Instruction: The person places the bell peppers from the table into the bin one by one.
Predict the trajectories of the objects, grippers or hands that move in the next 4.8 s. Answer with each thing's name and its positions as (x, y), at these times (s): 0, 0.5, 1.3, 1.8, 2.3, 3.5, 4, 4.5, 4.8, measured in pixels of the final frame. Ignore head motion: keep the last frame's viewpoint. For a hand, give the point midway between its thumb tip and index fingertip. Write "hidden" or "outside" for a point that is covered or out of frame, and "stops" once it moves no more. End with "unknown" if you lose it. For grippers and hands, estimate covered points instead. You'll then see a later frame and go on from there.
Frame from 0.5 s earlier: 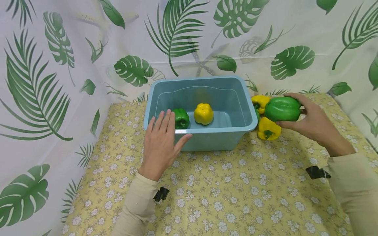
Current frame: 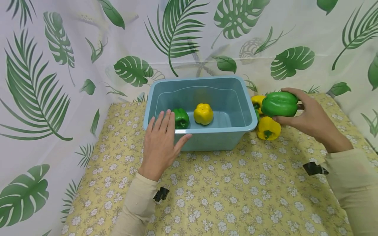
green bell pepper: (279, 105) (276, 99) (269, 93) (266, 91) (266, 91) (257, 88) (254, 86) (249, 88) (247, 88)
right hand: (275, 106) (273, 100) (265, 95) (263, 92) (264, 92) (255, 90) (251, 89) (247, 90) (246, 92)

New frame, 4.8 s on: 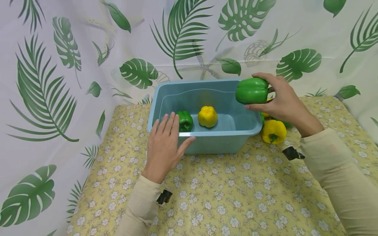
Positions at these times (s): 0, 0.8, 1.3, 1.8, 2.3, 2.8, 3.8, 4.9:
green bell pepper: (252, 91) (247, 94) (231, 107) (226, 126) stops
right hand: (250, 94) (246, 96) (245, 93) (248, 90) (253, 90) (259, 93) (268, 99) (272, 105)

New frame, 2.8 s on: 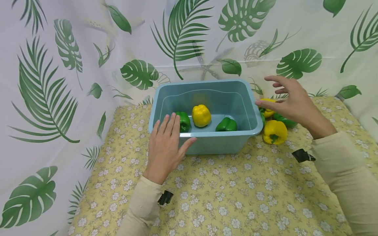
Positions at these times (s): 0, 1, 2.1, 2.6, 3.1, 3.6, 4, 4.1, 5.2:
right hand: (260, 93) (268, 99) (273, 104) (274, 107) (273, 109) (274, 112) (274, 114) (274, 115) (272, 121)

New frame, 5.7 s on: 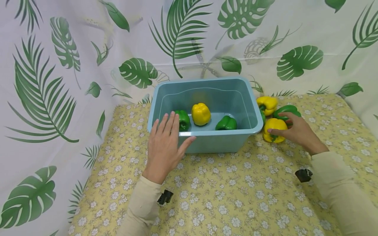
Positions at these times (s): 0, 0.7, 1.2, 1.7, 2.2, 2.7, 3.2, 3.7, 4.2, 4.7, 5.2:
yellow bell pepper: (275, 130) (275, 130) (275, 129) (273, 129) (274, 128) (273, 127) (274, 128) (278, 127) (282, 123) (284, 115) (285, 104)
right hand: (272, 121) (271, 123) (271, 124) (270, 124) (269, 125) (269, 125) (269, 127) (272, 126) (275, 122) (277, 114) (276, 104)

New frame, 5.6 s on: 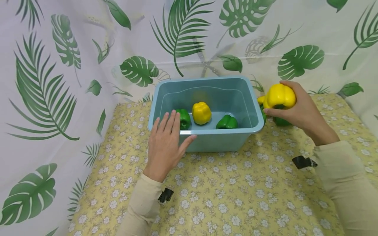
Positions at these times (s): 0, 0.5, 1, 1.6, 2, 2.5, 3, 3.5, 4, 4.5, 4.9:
yellow bell pepper: (281, 97) (273, 91) (264, 89) (256, 93) (252, 95) (250, 95) (249, 92) (205, 124) stops
right hand: (272, 97) (264, 91) (257, 90) (249, 93) (246, 95) (244, 95) (243, 94) (244, 90) (252, 88) (260, 89) (262, 90)

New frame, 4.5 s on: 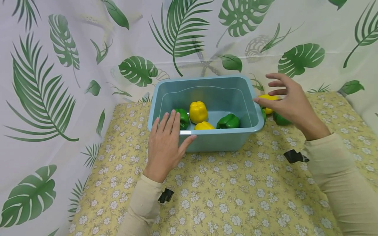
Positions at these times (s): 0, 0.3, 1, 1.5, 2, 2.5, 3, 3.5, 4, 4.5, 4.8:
right hand: (260, 90) (262, 91) (264, 96) (264, 100) (263, 103) (263, 106) (262, 110) (261, 111) (258, 112) stops

